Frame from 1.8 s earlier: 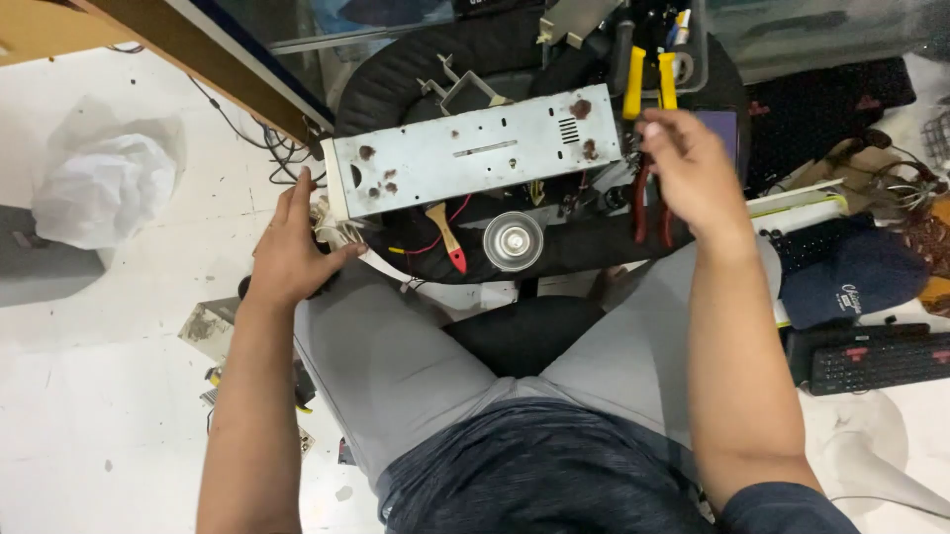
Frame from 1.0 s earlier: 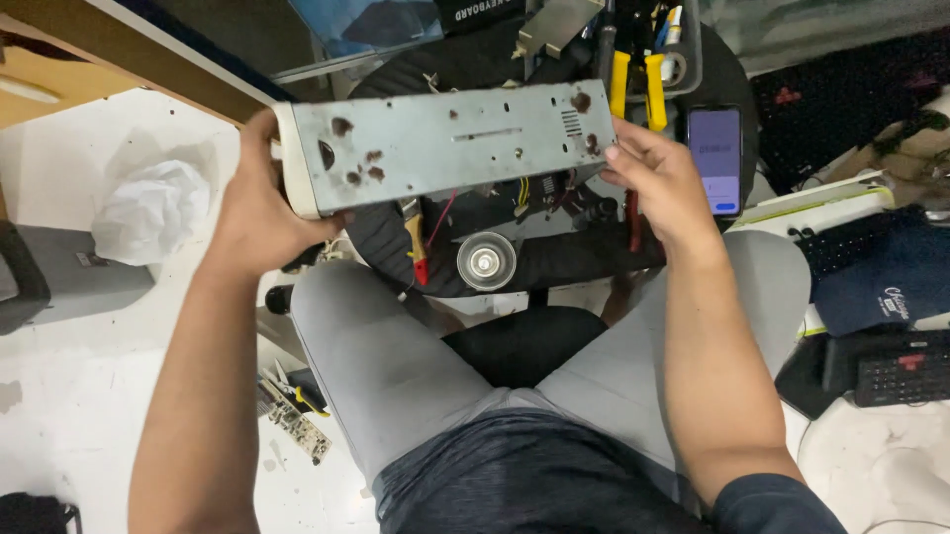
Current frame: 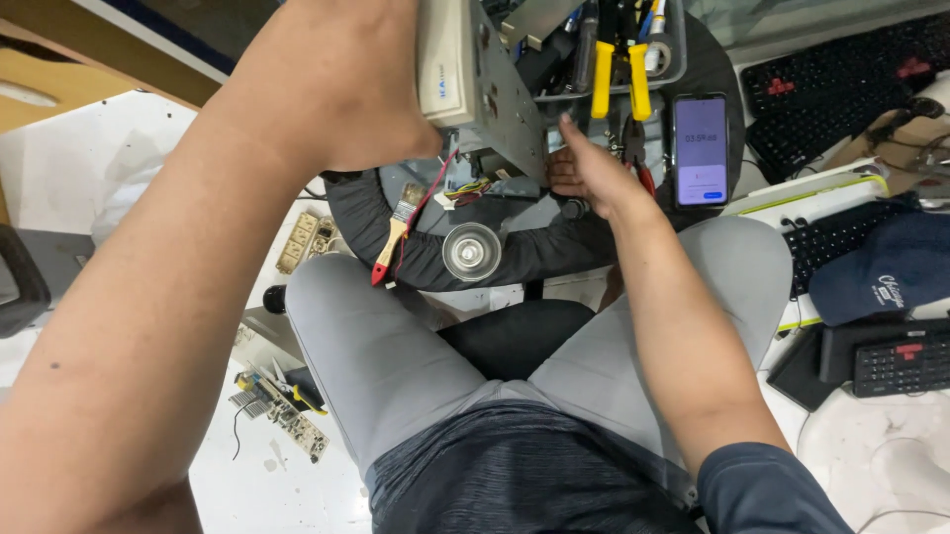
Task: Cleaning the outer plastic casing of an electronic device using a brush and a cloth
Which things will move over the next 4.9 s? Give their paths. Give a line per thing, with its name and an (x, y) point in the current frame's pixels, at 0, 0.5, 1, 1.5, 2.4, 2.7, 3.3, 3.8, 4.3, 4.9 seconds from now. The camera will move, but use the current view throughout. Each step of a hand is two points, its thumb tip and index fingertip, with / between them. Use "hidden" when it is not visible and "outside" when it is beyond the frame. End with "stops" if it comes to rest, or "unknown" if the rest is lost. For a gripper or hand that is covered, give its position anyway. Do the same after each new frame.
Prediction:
beige and metal UPS device: (482, 104) (497, 102) (505, 107) (470, 84) (440, 92) stops
paintbrush with red-tipped handle: (395, 234) (395, 234) (395, 234) (395, 234) (395, 234) (358, 229) (331, 260) (194, 360) (273, 420) (40, 471)
green and orange aerosol can: (471, 252) (471, 252) (471, 252) (471, 252) (471, 252) (471, 252) (471, 252) (491, 248) (434, 295) (339, 307)
small dark green spray bottle: (573, 211) (573, 211) (573, 211) (573, 211) (573, 211) (584, 196) (569, 179) (569, 179) (569, 179) hidden
left hand: (422, 134)/(410, 25) (462, 131)/(447, 31) (473, 129)/(513, 3) (468, 116)/outside (330, 185)/(323, 200) (381, 239)/(370, 237) (365, 279)/(362, 257) (334, 373)/(319, 320) (474, 341)/(395, 238) (402, 298)/(338, 175)
right hand: (563, 111)/(548, 152) (565, 113)/(540, 159) (564, 117)/(537, 145) (521, 194)/(559, 74) (617, 198)/(664, 170) (575, 207)/(597, 177) (548, 249)/(560, 217) (480, 274)/(504, 221) (471, 328)/(527, 251) (478, 278)/(472, 221)

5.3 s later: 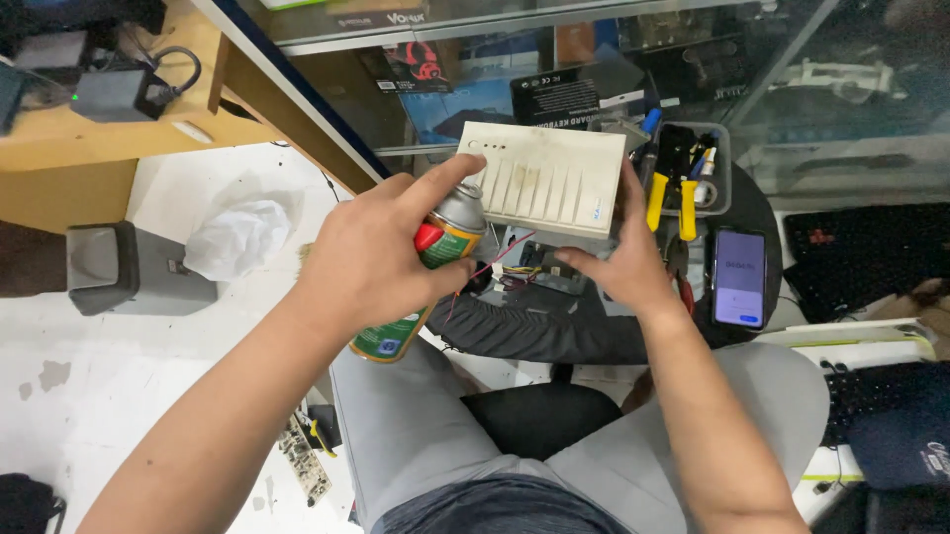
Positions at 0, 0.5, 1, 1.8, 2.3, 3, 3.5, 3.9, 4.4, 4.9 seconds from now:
beige and metal UPS device: (540, 196) (534, 195) (533, 196) (535, 195) (536, 187) (538, 194) (564, 196) (570, 192) (551, 202) (570, 200)
paintbrush with red-tipped handle: (422, 239) (420, 244) (345, 241) (369, 186) (393, 130) (535, 92) (544, 150) (580, 170) (627, 91) (588, 151)
green and orange aerosol can: (423, 274) (404, 284) (374, 248) hidden hidden hidden hidden hidden hidden hidden
left hand: (470, 267)/(473, 162) (442, 270)/(453, 172) (397, 251)/(338, 130) (485, 215)/(430, 181) (317, 109)/(378, 137) (503, 43)/(512, 111) (533, 95)/(536, 176) (558, 107)/(559, 185) (617, 34)/(607, 100) (597, 88)/(569, 169)
right hand: (559, 252)/(625, 160) (572, 269)/(635, 177) (581, 273)/(635, 183) (571, 265)/(639, 161) (574, 250)/(622, 121) (565, 244)/(608, 136) (563, 242)/(609, 135) (563, 240)/(607, 131) (555, 241)/(609, 137) (556, 252)/(603, 143)

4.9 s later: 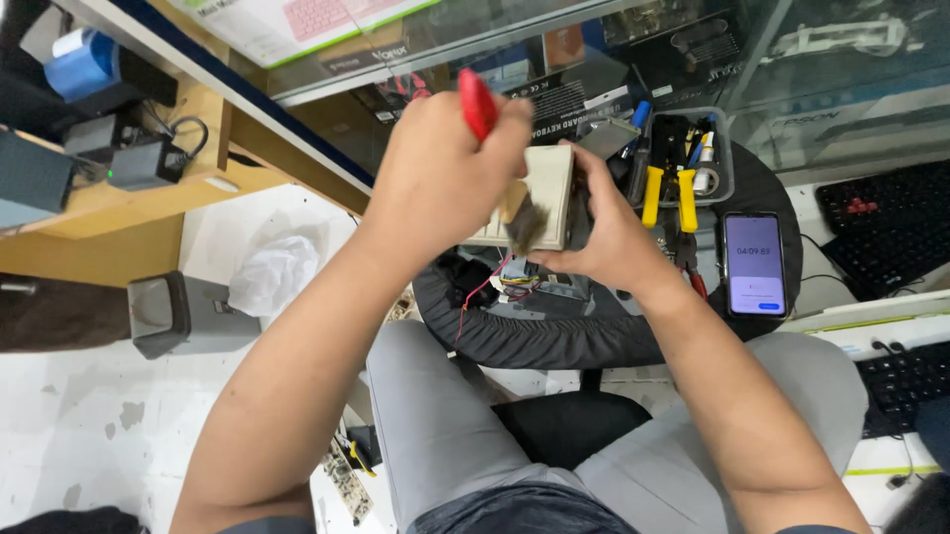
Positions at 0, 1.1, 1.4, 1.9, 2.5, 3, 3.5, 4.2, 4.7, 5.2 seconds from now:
beige and metal UPS device: (537, 208) (512, 203) (499, 208) (501, 211) (497, 208) (502, 206) (507, 198) (507, 198) (526, 202) (516, 203)
paintbrush with red-tipped handle: (502, 171) (431, 156) (422, 132) (387, 196) (378, 153) (362, 231) (493, 292) (512, 290) (424, 168) (437, 144)
left hand: (520, 105)/(510, 184) (433, 103)/(418, 155) (416, 81)/(405, 136) (376, 132)/(387, 195) (358, 104)/(365, 151) (341, 183)/(361, 210) (490, 338)/(499, 299) (514, 325)/(531, 303) (434, 152)/(441, 166) (462, 135)/(446, 190)

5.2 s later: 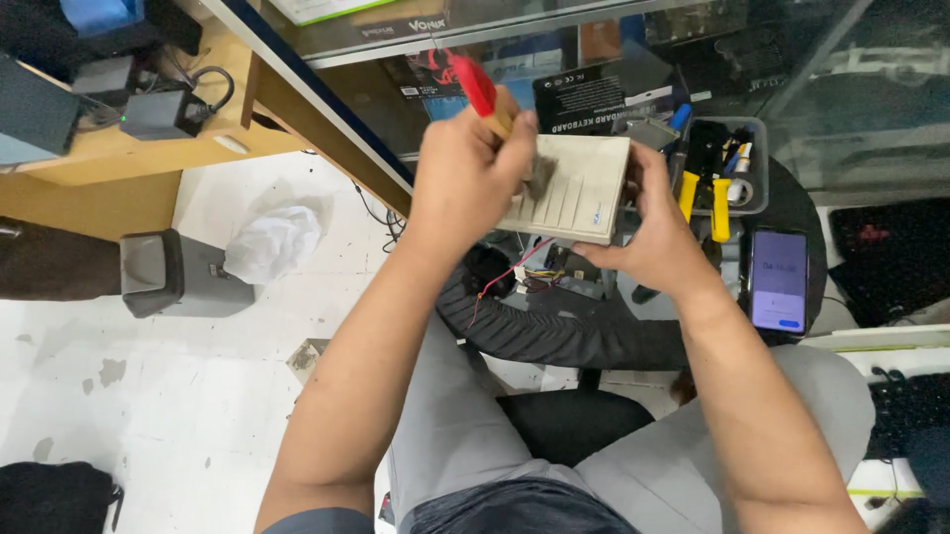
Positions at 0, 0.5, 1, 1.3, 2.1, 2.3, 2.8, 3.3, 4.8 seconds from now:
beige and metal UPS device: (564, 196) (578, 197) (594, 204) (603, 202) (604, 203) (602, 202) (595, 211) (593, 201) (578, 197)
paintbrush with red-tipped handle: (500, 125) (499, 121) (571, 127) (587, 147) (586, 151) (589, 133) (638, 97) (602, 94) (535, 111)
left hand: (527, 118)/(503, 175) (528, 115)/(516, 160) (594, 123)/(556, 139) (619, 135)/(583, 165) (626, 153)/(613, 168) (626, 133)/(612, 170) (671, 98)/(629, 115) (629, 93)/(580, 125) (559, 107)/(513, 142)
right hand: (577, 248)/(617, 144) (582, 244)/(651, 118) (574, 244)/(628, 141) (574, 247)/(635, 140) (575, 259)/(634, 143) (572, 260)/(630, 146) (575, 249)/(636, 137) (577, 251)/(631, 142) (580, 251)/(631, 143)

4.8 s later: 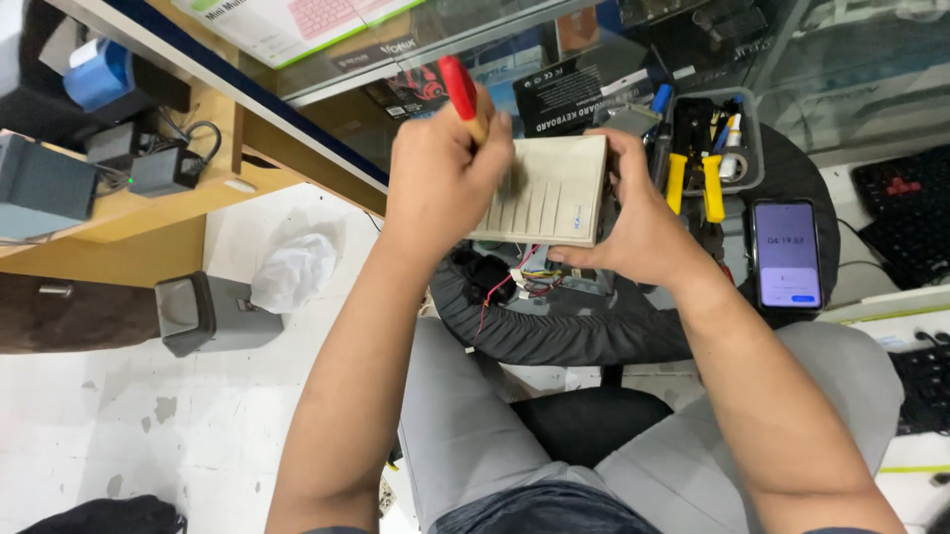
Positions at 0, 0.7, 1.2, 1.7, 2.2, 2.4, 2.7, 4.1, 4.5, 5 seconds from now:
paintbrush with red-tipped handle: (477, 126) (437, 129) (413, 142) (407, 153) (359, 167) (351, 199) (488, 304) (559, 314) (440, 290) (413, 165)
left hand: (500, 119)/(460, 159) (461, 120)/(443, 150) (436, 134)/(427, 160) (432, 148)/(409, 186) (367, 146)/(386, 177) (351, 180)/(379, 201) (501, 307)/(498, 286) (559, 308)/(573, 288) (453, 271)/(474, 268) (439, 145)/(450, 177)
right hand: (554, 253)/(589, 140) (557, 253)/(590, 139) (557, 255)/(593, 140) (558, 253)/(592, 140) (559, 254)/(595, 138) (559, 253)/(595, 139) (562, 251)/(598, 139) (572, 248)/(610, 118) stops

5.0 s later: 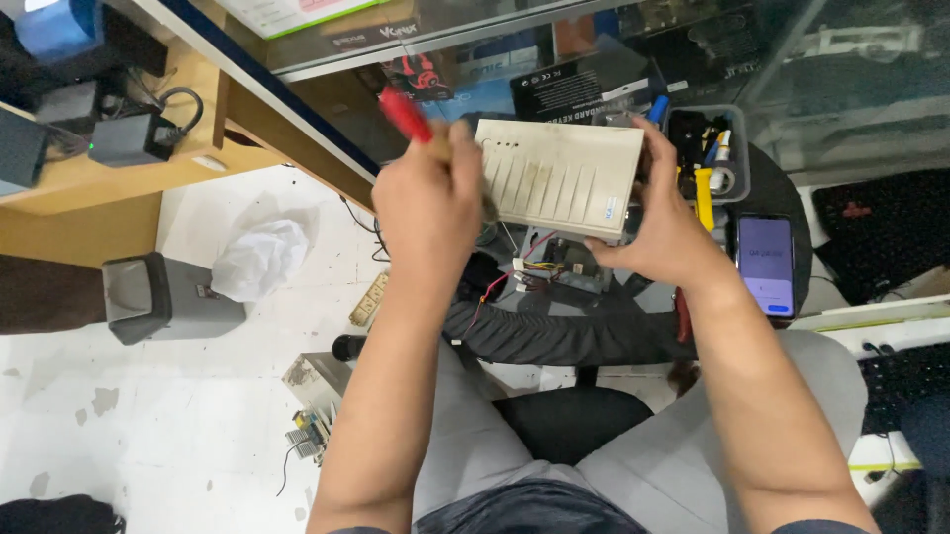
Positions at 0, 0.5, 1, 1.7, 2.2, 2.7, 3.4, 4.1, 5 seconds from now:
beige and metal UPS device: (558, 190) (497, 169) (510, 182) (538, 187) (545, 198) stops
paintbrush with red-tipped handle: (438, 151) (732, 134) (760, 184) (464, 161) (497, 358) (542, 380) (526, 376) (537, 377) (527, 373)
small dark green spray bottle: (642, 282) (642, 282) (642, 282) (642, 282) (642, 282) (656, 285) (613, 335) (657, 234) (595, 156)
left hand: (470, 133)/(473, 167) (719, 151)/(687, 152) (694, 174)/(696, 174) (509, 179)/(502, 198) (498, 347)/(518, 351) (552, 361)/(561, 376) (537, 362)/(546, 376) (546, 364)/(556, 383) (534, 363)/(547, 381)
right hand: (589, 246)/(635, 121) (585, 243)/(600, 186) (581, 245)/(593, 194) (574, 259)/(629, 142) (771, 240)/(718, 220) (662, 280)/(658, 263) (618, 343)/(617, 293) (707, 186)/(669, 198) (627, 171)/(614, 144)

